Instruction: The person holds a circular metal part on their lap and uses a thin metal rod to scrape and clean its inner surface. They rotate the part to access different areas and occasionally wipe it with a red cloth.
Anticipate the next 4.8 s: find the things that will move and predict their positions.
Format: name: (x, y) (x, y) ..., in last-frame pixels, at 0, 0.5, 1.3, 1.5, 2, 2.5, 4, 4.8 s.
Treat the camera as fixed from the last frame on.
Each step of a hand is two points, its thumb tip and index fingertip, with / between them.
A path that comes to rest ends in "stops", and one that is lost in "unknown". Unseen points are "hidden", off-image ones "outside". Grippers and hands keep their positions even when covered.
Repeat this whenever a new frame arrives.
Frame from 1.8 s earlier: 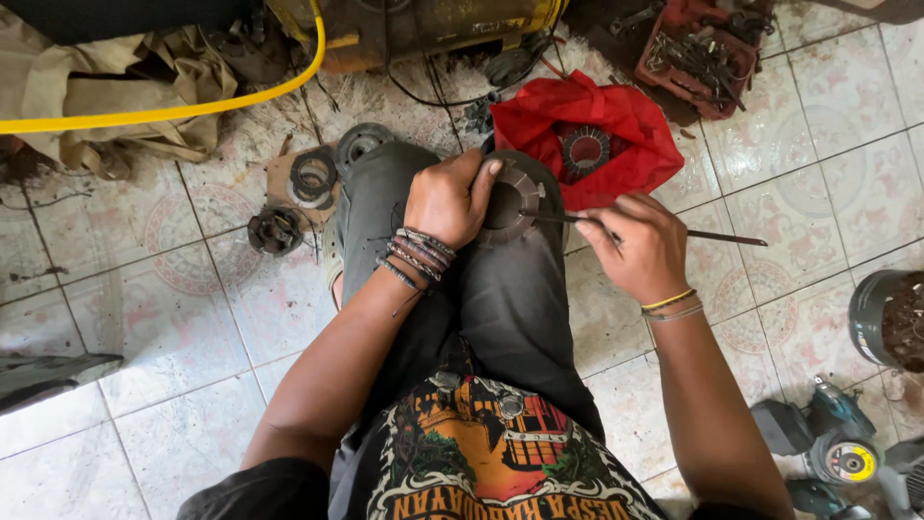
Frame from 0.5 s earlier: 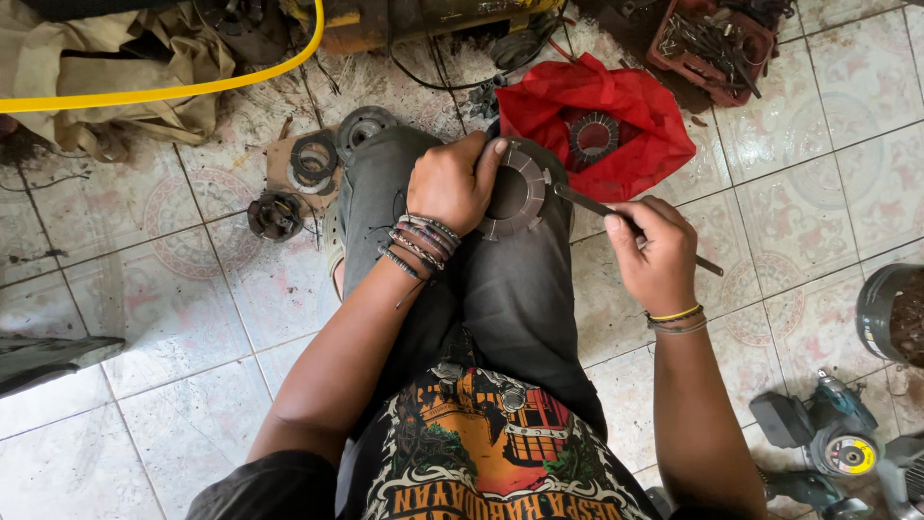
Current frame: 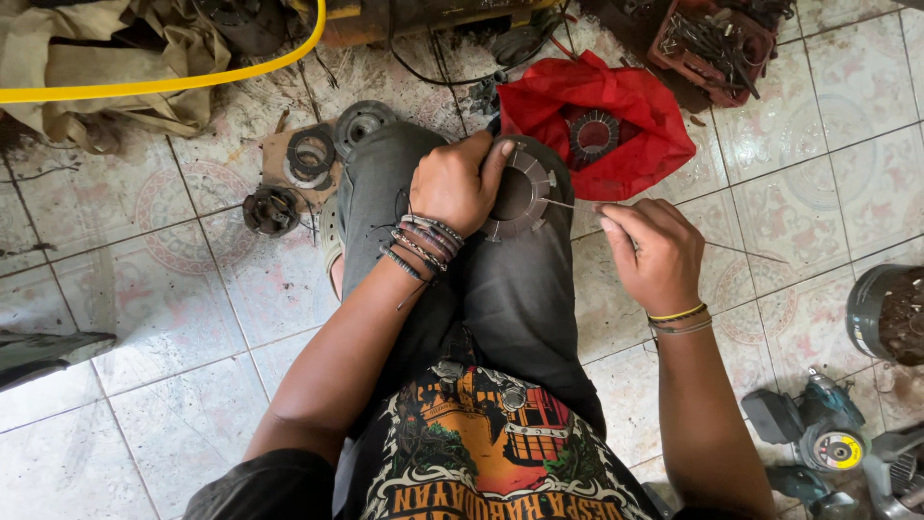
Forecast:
thin metal hacksaw blade: (664, 231) (660, 217) (657, 226) (638, 211) (657, 226) (647, 215) (613, 230) (601, 226)
left hand: (507, 148)/(490, 162) (506, 146)/(490, 159) (503, 146)/(489, 156) (506, 148)/(490, 159) (505, 149)/(491, 156) (506, 148)/(490, 160) (511, 160)/(491, 157) (506, 159)/(502, 140)
right hand: (607, 218)/(600, 210) (601, 209)/(597, 203) (599, 213)/(599, 208) (568, 205)/(568, 199) (604, 211)/(599, 207) (580, 209)/(579, 203) (599, 218)/(595, 211) (594, 220)/(573, 216)

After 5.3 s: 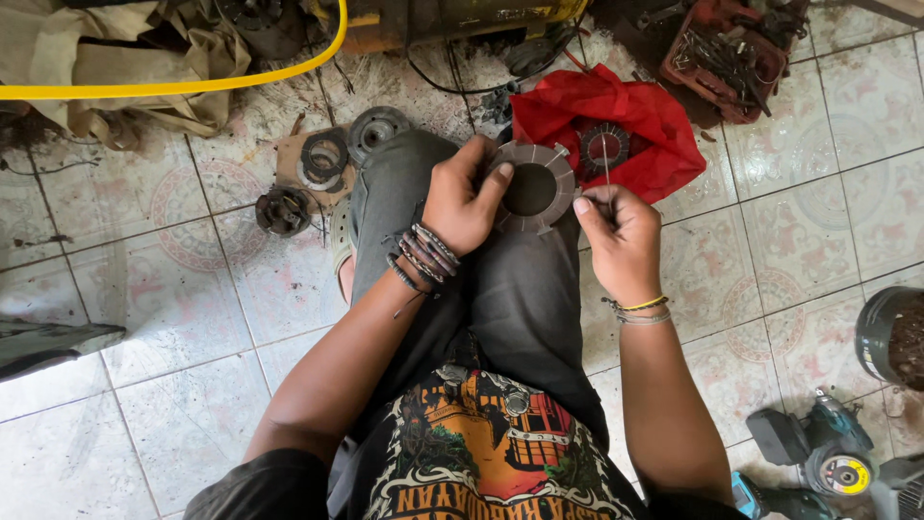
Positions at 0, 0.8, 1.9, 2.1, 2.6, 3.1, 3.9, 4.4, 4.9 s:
thin metal hacksaw blade: (611, 205) (621, 209) (696, 177) (704, 165) (691, 166) (639, 238) (633, 220) (635, 220) (649, 225)
left hand: (503, 168)/(502, 166) (516, 185)/(523, 179) (496, 165)/(483, 186) (499, 169)/(489, 190) (494, 167)/(500, 185) (487, 161)/(497, 169) (498, 143)/(504, 165) (506, 141)/(506, 160) (509, 142)/(505, 160)
right hand: (582, 201)/(579, 202) (603, 186)/(599, 184) (603, 183)/(610, 180) (622, 156)/(626, 158) (655, 141)/(656, 139) (600, 217)/(591, 226) (580, 210)/(593, 216) (577, 211)/(597, 221) (584, 216)/(606, 226)

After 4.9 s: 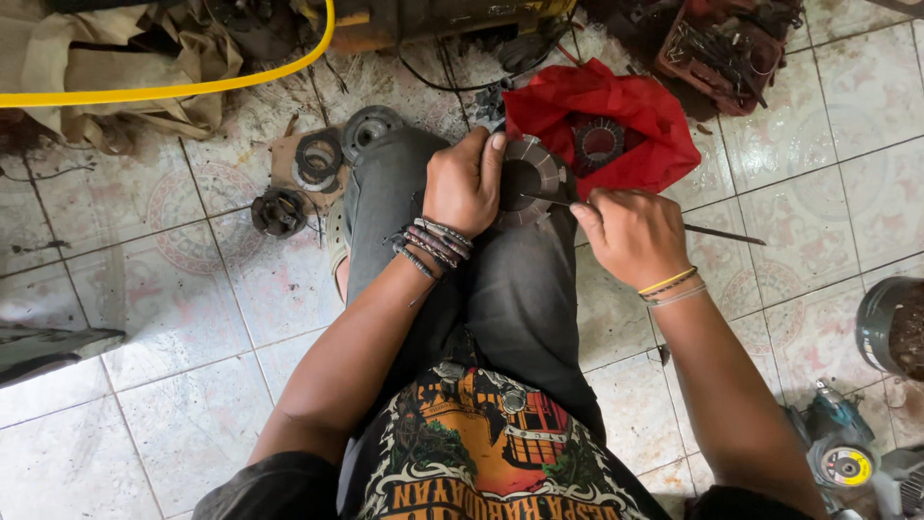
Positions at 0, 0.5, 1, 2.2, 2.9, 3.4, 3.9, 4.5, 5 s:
thin metal hacksaw blade: (642, 218) (642, 218) (638, 215) (642, 217) (630, 212) (649, 219) (638, 219) (626, 209) (653, 220)
right hand: (577, 211)/(600, 221) (579, 209)/(601, 216) (564, 206)/(589, 216) (570, 208)/(591, 210) (556, 206)/(579, 208) (577, 216)/(602, 217) (575, 212)/(598, 223) (560, 199)/(583, 216) (591, 211)/(611, 229)

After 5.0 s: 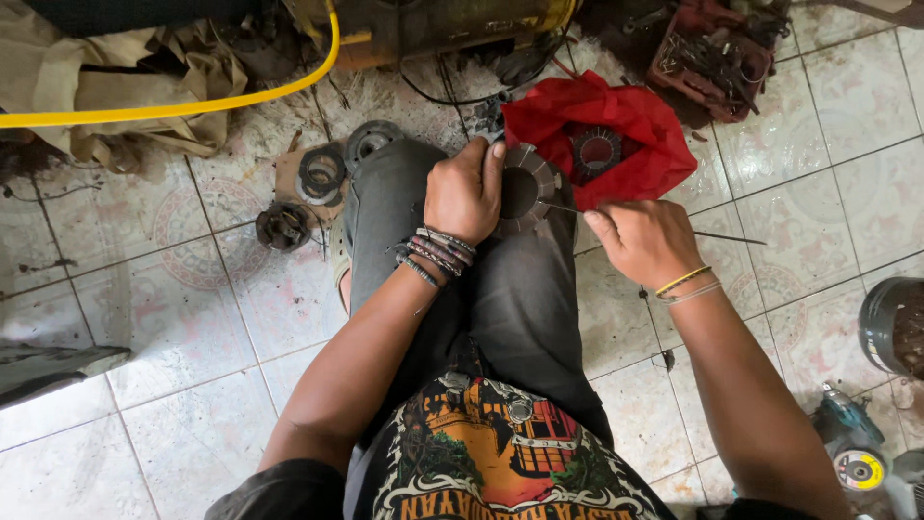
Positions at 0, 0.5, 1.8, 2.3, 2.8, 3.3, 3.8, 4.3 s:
thin metal hacksaw blade: (651, 224) (631, 217) (632, 212) (634, 218) (640, 218) (627, 213) (650, 214) (624, 212)
right hand: (590, 217)/(611, 234) (567, 205)/(590, 226) (559, 209)/(581, 212) (569, 214)/(591, 216) (574, 214)/(596, 217) (551, 211)/(576, 212) (578, 213)/(597, 209) (551, 211)/(571, 211)

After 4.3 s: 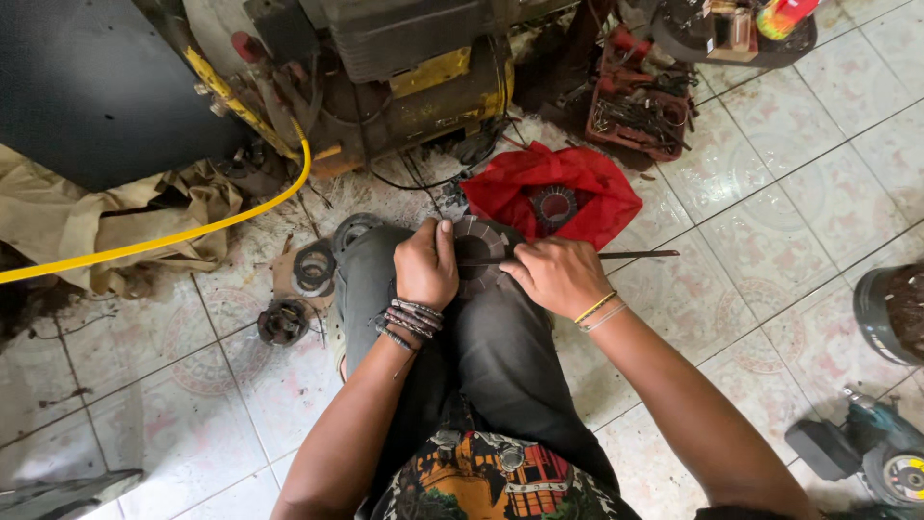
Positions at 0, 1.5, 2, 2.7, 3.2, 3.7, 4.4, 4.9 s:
slotted metal clutch plate ring: (469, 259) (470, 257) (467, 256) (470, 255) (471, 255) (470, 255) (475, 271) (378, 218)
thin metal hacksaw blade: (569, 257) (588, 256) (603, 254) (603, 283) (612, 273) (673, 284) (616, 289) (589, 223)
left hand: (443, 224)/(445, 241) (445, 222)/(445, 239) (443, 223)/(443, 237) (447, 221)/(447, 235) (448, 221)/(448, 236) (449, 223)/(440, 244) (475, 274)/(472, 270) (339, 218)/(363, 228)
right hand: (507, 268)/(525, 264) (522, 260)/(545, 271) (539, 264)/(562, 266) (555, 271)/(570, 284) (556, 264)/(577, 278) (625, 261)/(632, 277) (612, 274)/(596, 293) (526, 244)/(538, 239)

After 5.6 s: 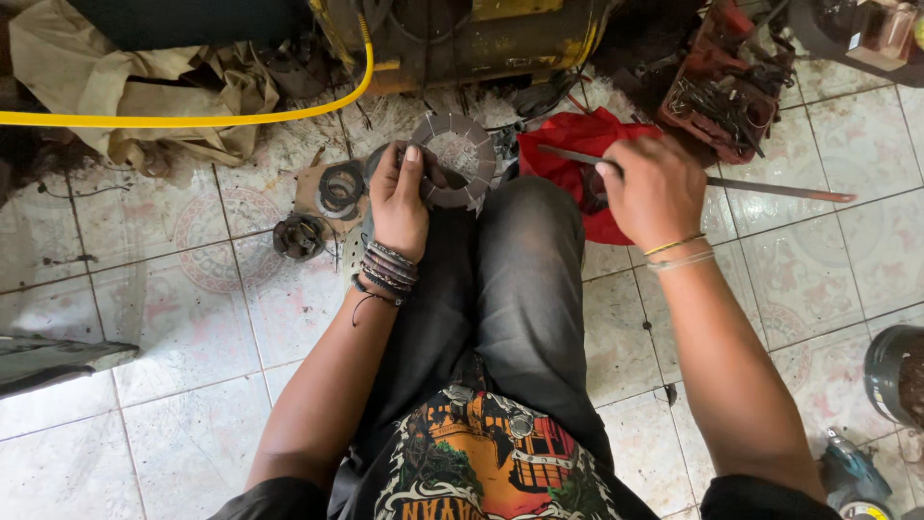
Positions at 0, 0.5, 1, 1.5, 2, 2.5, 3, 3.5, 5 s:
slotted metal clutch plate ring: (452, 160) (470, 163) (515, 146) (508, 158) (518, 170) (525, 180) (531, 186) (530, 190) (552, 205)
thin metal hacksaw blade: (693, 178) (623, 228) (625, 240) (698, 233) (662, 233) (646, 236) (646, 248) (668, 254) (637, 234)
left hand: (412, 146)/(433, 161) (438, 148)/(453, 160) (481, 155)/(485, 131) (481, 170)/(485, 138) (494, 183)/(500, 150) (497, 186)/(505, 158) (504, 192)/(511, 166) (504, 193)/(512, 167) (506, 195)/(523, 193)
right hand: (605, 172)/(608, 165) (581, 240)/(577, 233) (579, 247)/(578, 244) (633, 208)/(640, 203) (626, 216)/(630, 207) (625, 218)/(609, 227) (616, 227)/(605, 236) (628, 233)/(625, 239) (610, 227)/(603, 230)

